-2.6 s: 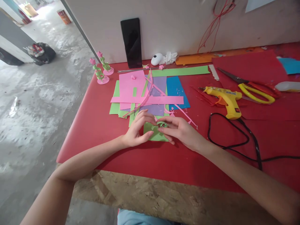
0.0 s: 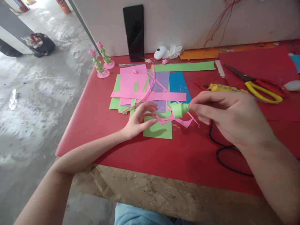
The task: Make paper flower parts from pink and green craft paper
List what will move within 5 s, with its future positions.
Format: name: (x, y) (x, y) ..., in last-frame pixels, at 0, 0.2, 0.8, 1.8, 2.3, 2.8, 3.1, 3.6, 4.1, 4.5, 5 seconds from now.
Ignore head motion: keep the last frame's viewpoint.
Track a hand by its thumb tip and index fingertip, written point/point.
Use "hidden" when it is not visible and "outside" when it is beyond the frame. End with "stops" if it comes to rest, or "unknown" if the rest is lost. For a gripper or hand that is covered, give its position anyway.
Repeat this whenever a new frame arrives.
curled green paper strip: (179, 110) (168, 117) (179, 98) (174, 107) (187, 107) (214, 97) (222, 91) (187, 110) (185, 108) (186, 108) (197, 107)
left hand: (157, 121)/(155, 108) (170, 136)/(167, 107) (159, 100)/(160, 106) (180, 116)/(204, 110) (184, 111)/(184, 104) (172, 105)/(178, 110) (178, 106)/(179, 116) (179, 114)/(207, 94) (187, 116)/(188, 108) (196, 114)/(189, 107) (186, 104)/(182, 126)
right hand: (186, 106)/(186, 107) (172, 114)/(173, 116) (212, 93)/(209, 96) (198, 105)/(189, 110) (204, 108)/(207, 111) (270, 86)/(267, 75) (244, 86)/(248, 84) (206, 101)/(201, 110) (205, 104)/(201, 95) (203, 107)/(198, 106) (222, 91)/(215, 85)

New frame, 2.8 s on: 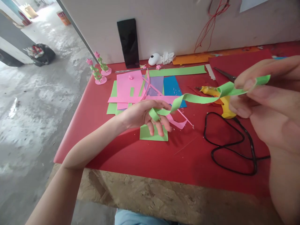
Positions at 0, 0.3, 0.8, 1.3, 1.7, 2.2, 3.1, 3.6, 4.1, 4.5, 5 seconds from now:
curled green paper strip: (202, 99) (207, 94) (177, 112) (175, 111) (176, 111) (187, 109) (185, 114) (201, 92) (218, 89) (183, 106) (174, 115)
left hand: (165, 108)/(172, 113) (171, 109)/(174, 118) (171, 117)/(193, 97) (178, 118)/(179, 111) (184, 115)/(180, 109) (175, 107)/(174, 128) (162, 109)/(160, 109) (166, 113)/(158, 125) (166, 131)/(170, 129) (171, 124)/(179, 95) (178, 122)/(178, 110)
right hand: (244, 89)/(243, 79) (224, 89)/(228, 88) (193, 104)/(190, 112) (194, 106)/(188, 98) (191, 109)/(187, 108) (208, 94)/(201, 89) (205, 97)/(200, 92) unknown

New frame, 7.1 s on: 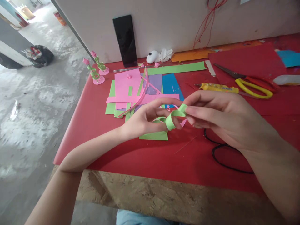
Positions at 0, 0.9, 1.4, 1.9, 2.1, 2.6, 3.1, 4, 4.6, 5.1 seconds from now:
curled green paper strip: (173, 119) (225, 97) (225, 91) (245, 71) (199, 99) (174, 120) (174, 123) (171, 120) (194, 90) (173, 70)
left hand: (173, 126)/(181, 106) (150, 89)/(154, 98) (143, 86)/(141, 87) (150, 93)/(155, 89) (158, 95)/(169, 96) (173, 103)/(178, 106) (175, 116)/(178, 110) (177, 124)/(178, 112) (168, 108)/(173, 115) unknown

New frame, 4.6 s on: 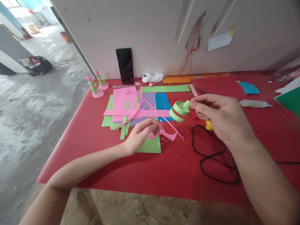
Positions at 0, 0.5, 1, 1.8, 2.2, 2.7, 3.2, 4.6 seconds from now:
curled green paper strip: (180, 111) (162, 90) (160, 89) stops
flat green paper strip: (125, 120) (125, 120) (125, 120) (125, 120) (125, 120) (123, 123) (129, 120) (161, 102)
wide pink paper strip: (138, 113) (138, 113) (138, 113) (138, 113) (138, 113) (137, 113) (142, 117) (108, 113)
right hand: (187, 103)/(185, 104) (167, 77)/(168, 78) (175, 79)/(176, 79) (164, 136)/(164, 131) (164, 137)/(164, 131) (164, 138)/(164, 131) (163, 139)/(164, 131) (156, 101)/(161, 109)

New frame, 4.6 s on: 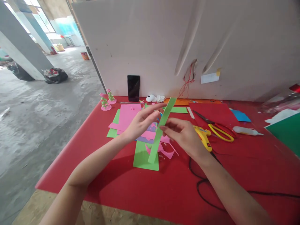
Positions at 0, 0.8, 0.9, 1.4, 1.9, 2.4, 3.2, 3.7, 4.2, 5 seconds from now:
flat green paper strip: (161, 128) (159, 139) (158, 141) (166, 130) stops
left hand: (159, 106)/(166, 111) (169, 136)/(163, 139) (168, 138)/(162, 139) (168, 135)/(167, 140) (168, 140)/(164, 141) (169, 135)/(168, 141) (168, 137)/(168, 140) (167, 138)/(167, 141) (166, 138)/(168, 141) (164, 134)/(166, 136)
right hand: (158, 125)/(160, 130) (172, 118)/(165, 121) (168, 122)/(165, 126) (178, 115)/(178, 116) (176, 117)/(178, 115) (174, 119)/(177, 116) (173, 120)/(177, 117) (173, 122)/(175, 121) (177, 121)/(179, 120) (178, 115)/(180, 128)

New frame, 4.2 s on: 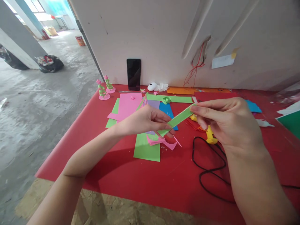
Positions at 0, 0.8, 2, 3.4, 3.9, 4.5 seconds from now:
flat green paper strip: (177, 120) (177, 117) (185, 102) (161, 76) (161, 78) (171, 87)
scissors with red and yellow handles: hidden hidden (219, 114) (194, 113) (195, 113) (202, 109)
left hand: (173, 128)/(174, 132) (171, 124)/(173, 126) (172, 107)/(168, 116) (149, 88)/(154, 93) (149, 88)/(154, 93) (157, 93)/(156, 103)
right hand: (187, 107)/(190, 106) (190, 100)/(191, 115) (218, 113)/(222, 110) (190, 125)/(172, 131) (191, 126)/(173, 126) (195, 122)/(187, 131)

